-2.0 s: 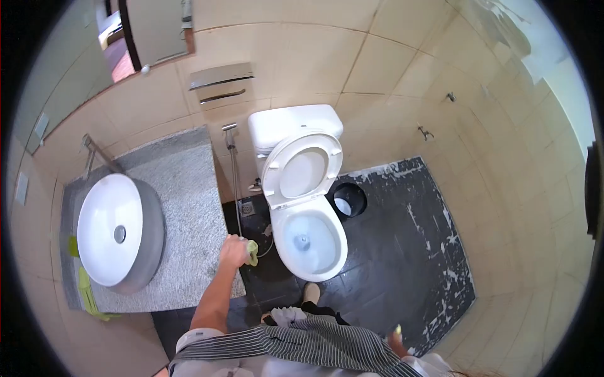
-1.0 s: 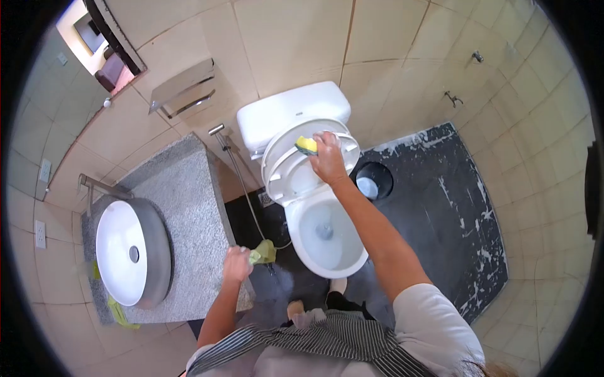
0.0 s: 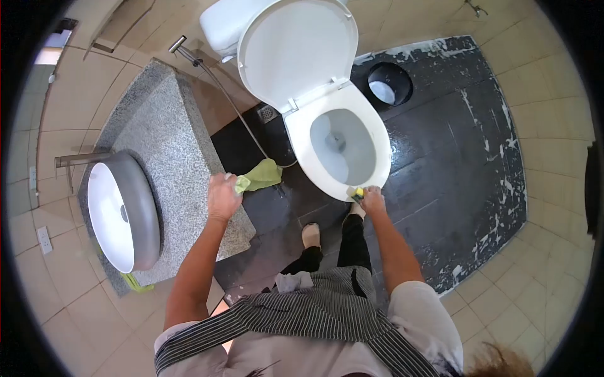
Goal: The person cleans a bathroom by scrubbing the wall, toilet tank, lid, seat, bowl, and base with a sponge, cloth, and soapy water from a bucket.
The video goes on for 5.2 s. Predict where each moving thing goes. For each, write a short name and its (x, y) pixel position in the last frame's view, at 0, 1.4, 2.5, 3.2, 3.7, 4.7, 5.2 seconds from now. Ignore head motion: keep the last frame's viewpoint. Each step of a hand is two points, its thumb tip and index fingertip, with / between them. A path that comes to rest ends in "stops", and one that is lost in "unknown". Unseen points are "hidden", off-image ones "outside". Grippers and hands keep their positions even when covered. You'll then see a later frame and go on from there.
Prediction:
green cleaning cloth: (261, 175) (251, 161) (256, 184) (318, 259) (564, 281) (475, 27) outside
yellow and green sponge: (356, 193) (361, 179) (444, 258) (449, 297) (499, 232) (488, 61) outside
left hand: (237, 186)/(236, 181) (235, 186)/(233, 176) (234, 187)/(233, 176) (232, 247)/(264, 226) unknown
right hand: (364, 196)/(366, 188) (361, 186)/(359, 175) (446, 258)/(449, 252) (453, 296)/(453, 294) (502, 231)/(502, 228) (490, 52)/(481, 54) outside

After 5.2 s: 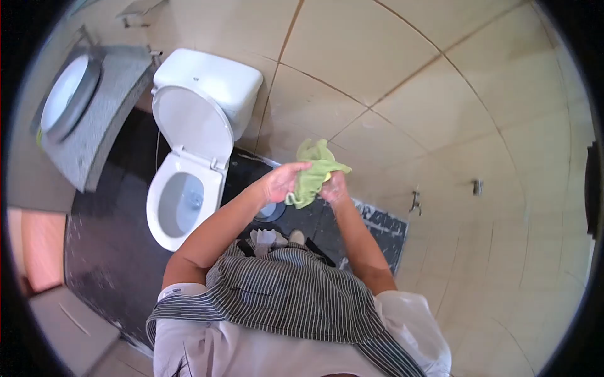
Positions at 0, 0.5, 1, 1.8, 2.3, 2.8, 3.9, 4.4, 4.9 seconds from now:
green cleaning cloth: (314, 170) (281, 230) (260, 267) (293, 282) (310, 287) (316, 288) (327, 297) (318, 292) (298, 302)
yellow and green sponge: (327, 176) (306, 181) (382, 159) (280, 140) (276, 147) (339, 183) hidden (333, 192) (307, 175)
left hand: (309, 165)/(321, 170) (284, 224)/(284, 218) (257, 261)/(259, 258) (288, 288)/(286, 283) (305, 295)/(304, 290) (319, 300)/(319, 296) (336, 301)/(338, 299) (316, 300)/(320, 298) (303, 311)/(304, 309)
right hand: (328, 155)/(313, 152) (310, 178)/(308, 173) (383, 163)/(379, 156) (294, 146)/(286, 141) (283, 150)/(284, 144) (336, 182)/(332, 180) (267, 164)/(261, 161) (340, 194)/(335, 192) (321, 180)/(315, 176)

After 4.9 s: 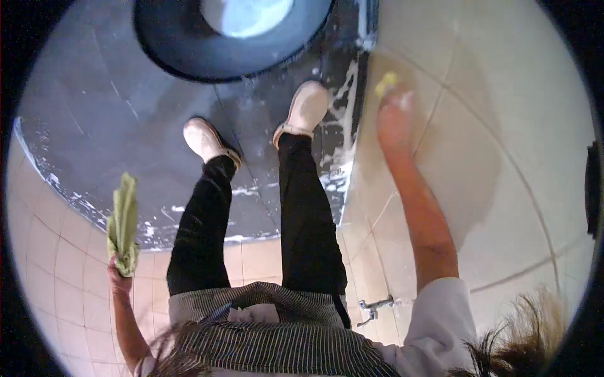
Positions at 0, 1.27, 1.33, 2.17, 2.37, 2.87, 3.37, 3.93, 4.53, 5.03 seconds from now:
green cleaning cloth: (124, 226) (115, 198) (107, 205) (80, 120) (109, 111) (108, 78) (106, 101) (110, 102) (109, 92) (108, 101)
yellow and green sponge: (387, 85) (221, 29) (213, 28) hidden hidden hidden hidden hidden outside hidden
left hand: (117, 255)/(122, 247) (106, 221)/(116, 195) (99, 227)/(108, 199) (72, 144)/(86, 115) (96, 129)/(114, 104) (90, 115)/(113, 84) (92, 131)/(113, 100) (96, 132)/(114, 103) (93, 118)/(114, 90) (94, 129)/(112, 101)
right hand: (387, 124)/(391, 106) (220, 14)/(229, 9) (193, 18)/(200, 16) unknown

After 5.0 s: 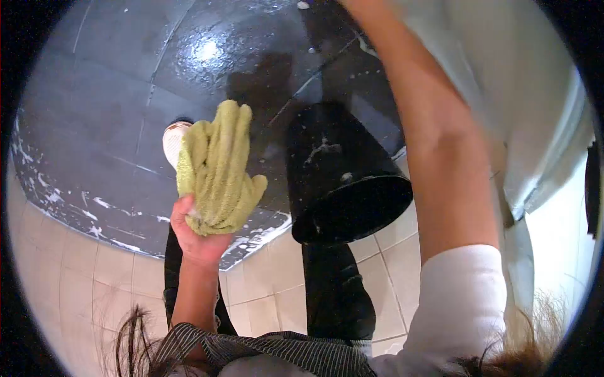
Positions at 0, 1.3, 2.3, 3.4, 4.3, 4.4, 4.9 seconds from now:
green cleaning cloth: (219, 170) (192, 179) (171, 193) (162, 220) (191, 199) (194, 192) (210, 190)
yellow and green sponge: hidden hidden hidden (449, 12) (442, 45) (436, 27) (481, 103)
left hand: (185, 192)/(211, 160) (164, 201)/(192, 165) (151, 214)/(171, 175) (146, 230)/(157, 191) (169, 214)/(187, 177) (172, 210)/(190, 174) (189, 205)/(209, 173)
right hand: outside outside outside (494, 100)/(484, 47) (446, 53)/(440, 40) (454, 35)/(442, 20) (498, 95)/(490, 76)

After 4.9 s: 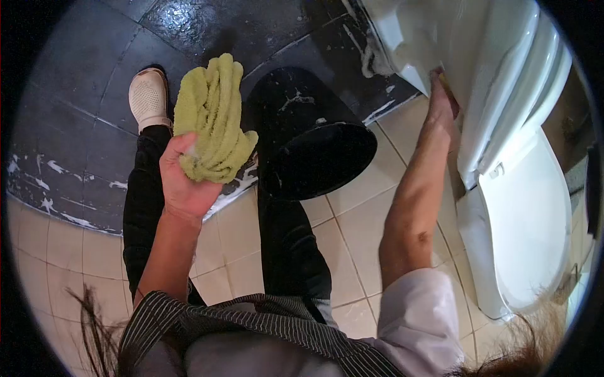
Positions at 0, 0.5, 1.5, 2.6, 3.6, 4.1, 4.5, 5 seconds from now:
green cleaning cloth: (212, 120) (218, 110) (228, 115) (193, 101) (156, 99) (140, 116) (171, 107) (218, 116)
yellow and green sponge: (446, 91) (404, 36) (422, 94) hidden outside outside outside (413, 119)
left hand: (188, 132)/(211, 103) (192, 125)/(215, 102) (208, 123)/(225, 101) (169, 121)/(195, 95) (134, 122)/(167, 86) (122, 139)/(151, 98) (149, 133)/(176, 98) (190, 136)/(215, 106)
right hand: (462, 88)/(459, 73) (402, 31)/(405, 25) (425, 89)/(423, 84) unknown

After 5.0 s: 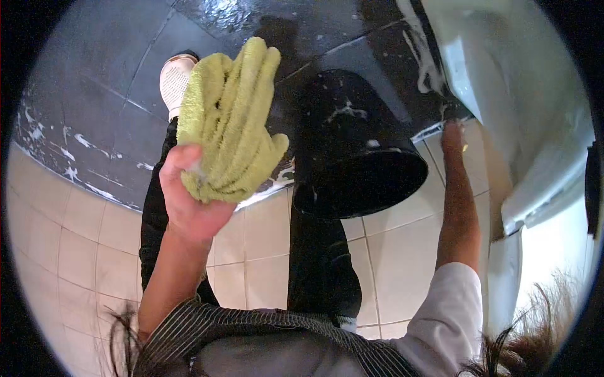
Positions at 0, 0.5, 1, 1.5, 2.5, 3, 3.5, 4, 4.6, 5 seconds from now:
green cleaning cloth: (229, 123) (254, 131) (54, 264) hidden hidden hidden hidden hidden hidden hidden
yellow and green sponge: (463, 143) (389, 222) outside outside outside outside outside outside hidden hidden
black plastic bucket: (357, 147) (357, 147) (325, 154) hidden hidden hidden hidden hidden hidden hidden
left hand: (189, 148)/(229, 108) (236, 154)/(254, 131) (67, 290)/(69, 270) unknown
right hand: (445, 126)/(448, 121) (404, 233)/(418, 212) (393, 163)/(394, 153) unknown

